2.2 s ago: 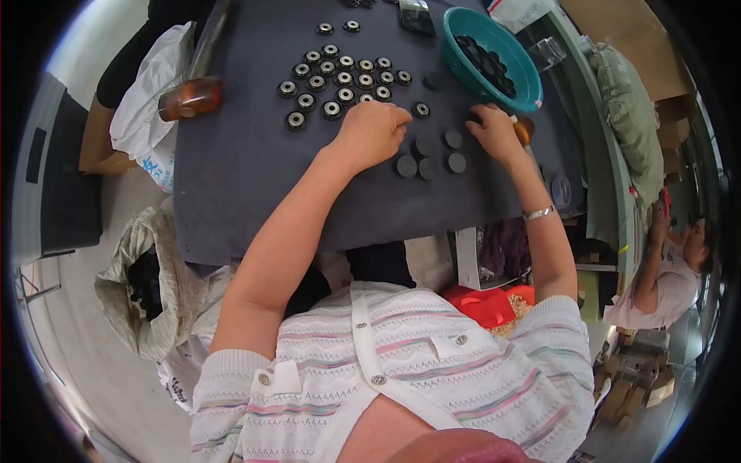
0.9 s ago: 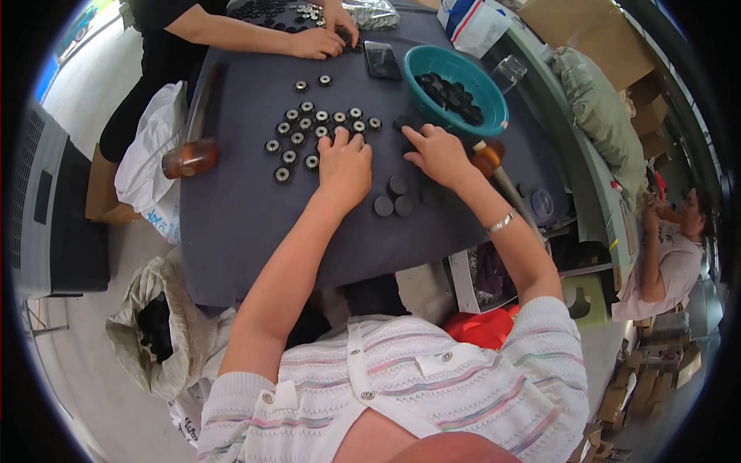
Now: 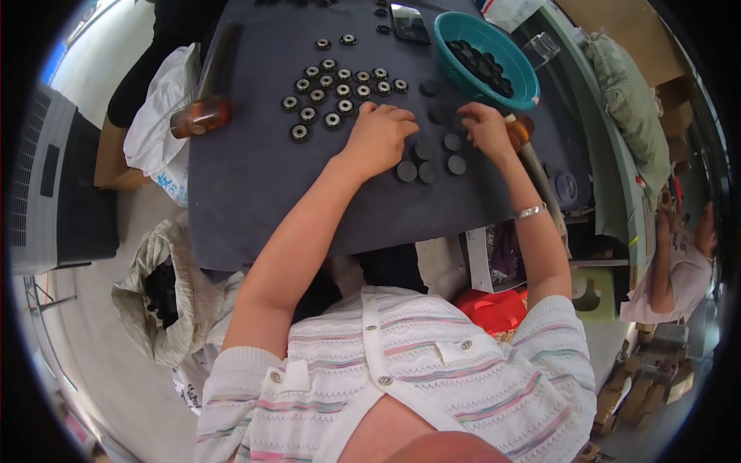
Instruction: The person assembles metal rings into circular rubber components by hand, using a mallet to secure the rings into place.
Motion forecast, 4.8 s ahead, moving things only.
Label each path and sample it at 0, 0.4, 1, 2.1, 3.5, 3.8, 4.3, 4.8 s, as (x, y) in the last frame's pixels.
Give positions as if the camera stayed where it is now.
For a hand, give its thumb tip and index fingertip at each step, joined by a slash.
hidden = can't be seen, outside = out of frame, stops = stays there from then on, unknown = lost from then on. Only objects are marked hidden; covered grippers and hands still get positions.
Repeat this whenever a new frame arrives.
black round rubber cap: (461, 122) (461, 117) (396, 113) (366, 141) stops
left hand: (398, 135)/(412, 129) (384, 107)/(390, 101) (374, 95)/(379, 89) (374, 120)/(376, 120) unknown
right hand: (461, 120)/(457, 114) (463, 126)/(462, 108) (411, 124)/(404, 107) (480, 72)/(477, 63) (392, 150)/(385, 129) (389, 150)/(384, 130) (383, 146)/(383, 131) (383, 137)/(389, 124)

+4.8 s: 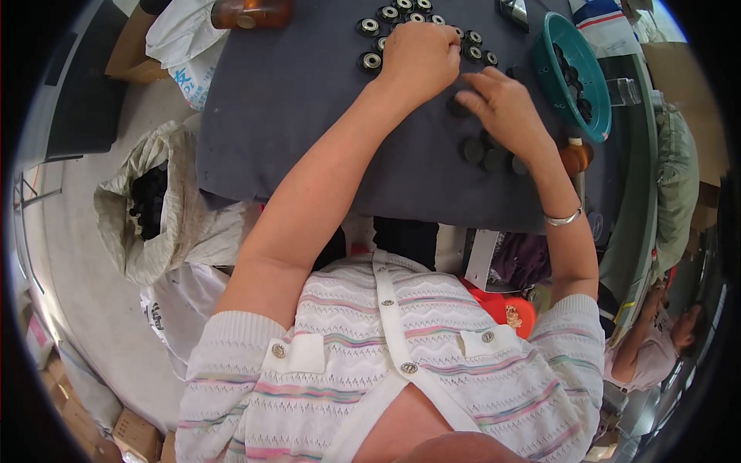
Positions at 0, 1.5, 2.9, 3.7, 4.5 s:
black round rubber component: hidden hidden (451, 104) (461, 97) (440, 127)
left hand: (454, 44)/(455, 41) (426, 9)/outside (447, 124)/(466, 98) (456, 118)/(475, 93) (435, 127)/(444, 137)
right hand: (459, 103)/(469, 92) (513, 28)/(504, 11) (554, 85)/(555, 83) (574, 84)/(577, 77) (440, 157)/(451, 120)

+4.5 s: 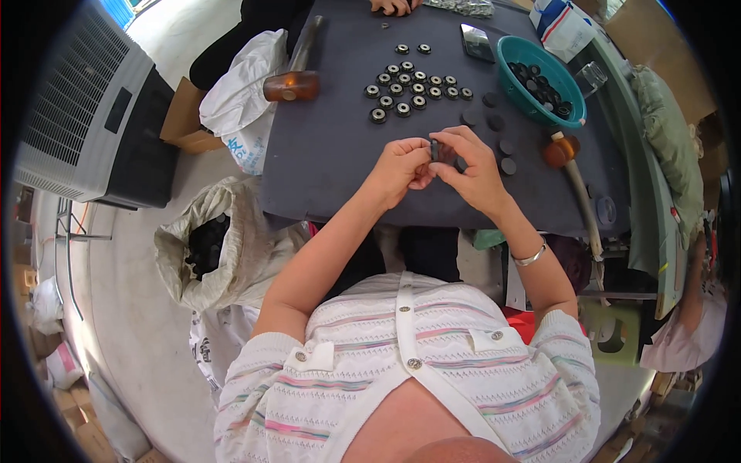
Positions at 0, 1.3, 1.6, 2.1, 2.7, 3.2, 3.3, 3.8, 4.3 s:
black round rubber component: hidden (386, 151) (372, 142) (402, 158) stops
black wheel with metal ring: hidden hidden (395, 106) (396, 111) (397, 123) (388, 126) (385, 125) (366, 153) (368, 154)
black round rubber cap: hidden hidden hidden hidden hidden (504, 89) (472, 116) (454, 148) (436, 181)
left hand: (430, 150)/(437, 155) (374, 143)/(376, 138) (361, 134)/(365, 130) (396, 120)/(397, 105) (401, 131)/(394, 121) (391, 131)/(388, 122) (388, 131)/(384, 121) (367, 159)/(367, 142) (371, 160)/(372, 145)
right hand: (435, 167)/(433, 137) (404, 167)/(403, 153) (388, 156)/(386, 142) (457, 124)/(465, 110) (536, 98)/(539, 95) (505, 89)/(501, 82) (480, 118)/(478, 108) (448, 201)/(434, 175) (441, 198)/(432, 171)

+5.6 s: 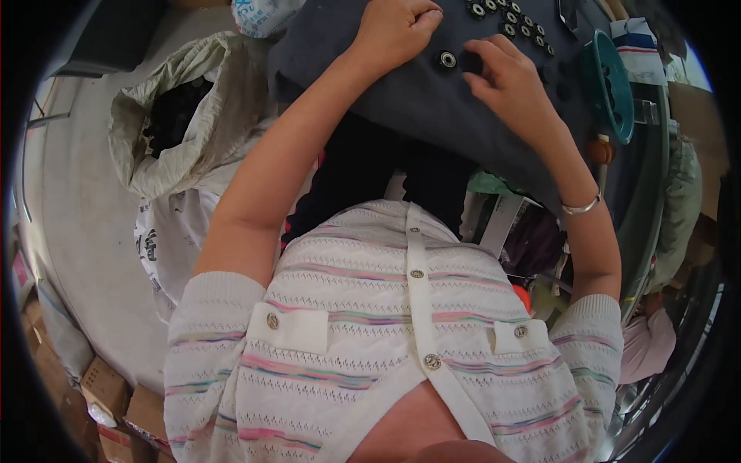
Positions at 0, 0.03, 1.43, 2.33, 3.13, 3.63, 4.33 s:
amber-headed mallet with wooden handle: (601, 160) (601, 160) (592, 164) (494, 73) (502, 70) (521, 92) (578, 89)
black round rubber cap: (470, 61) (465, 59) (443, 62) stops
left hand: (437, 17)/(436, 15) (438, 17)/(437, 15) (418, 15)/(423, 10) (426, 1)/(424, 4) (423, 0)/(424, 3) stops
right hand: (477, 79)/(476, 52) (471, 75)/(469, 49) (581, 180)/(587, 180) (497, 123)/(500, 67) (495, 114)/(504, 59) (517, 136)/(527, 87) (548, 128)/(573, 86)

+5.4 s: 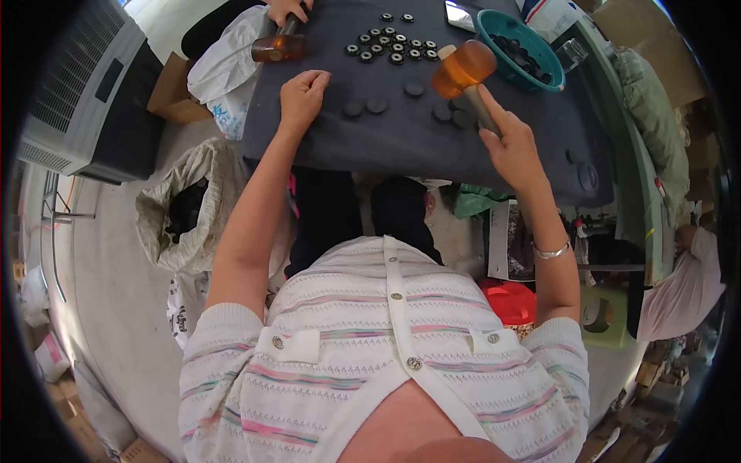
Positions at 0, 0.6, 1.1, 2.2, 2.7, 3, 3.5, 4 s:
amber-headed mallet with wooden handle: (472, 88) (471, 106) (504, 115) (484, 114) (494, 84) (488, 97) (464, 65) (521, 88)
left hand: (326, 74)/(327, 75) (358, 71)/(360, 66) (433, 124)/(438, 108) (434, 122)/(438, 108) (429, 126)/(431, 112) stops
right hand: (486, 135)/(479, 88) (479, 137)/(481, 96) (504, 159)/(513, 115) (491, 154)/(492, 111) (495, 125)/(497, 83) (494, 135)/(493, 94) (476, 95)/(471, 58) (522, 130)/(527, 86)

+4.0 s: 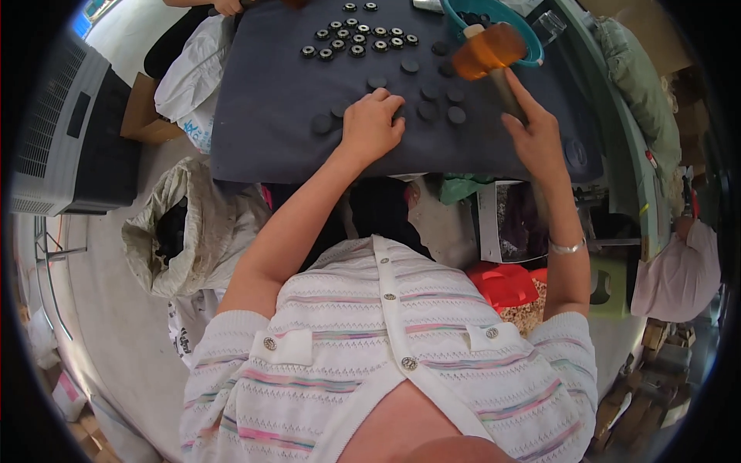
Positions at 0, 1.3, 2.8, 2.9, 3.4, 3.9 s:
amber-headed mallet with wooden handle: (498, 72) (486, 86) (474, 30) (466, 29) (454, 32) (511, 81)
right hand: (502, 116)/(504, 69) (495, 122)/(496, 82) (479, 66)/(476, 29) (471, 66)/(466, 30) (463, 61)/(458, 26) (512, 116)/(515, 81)

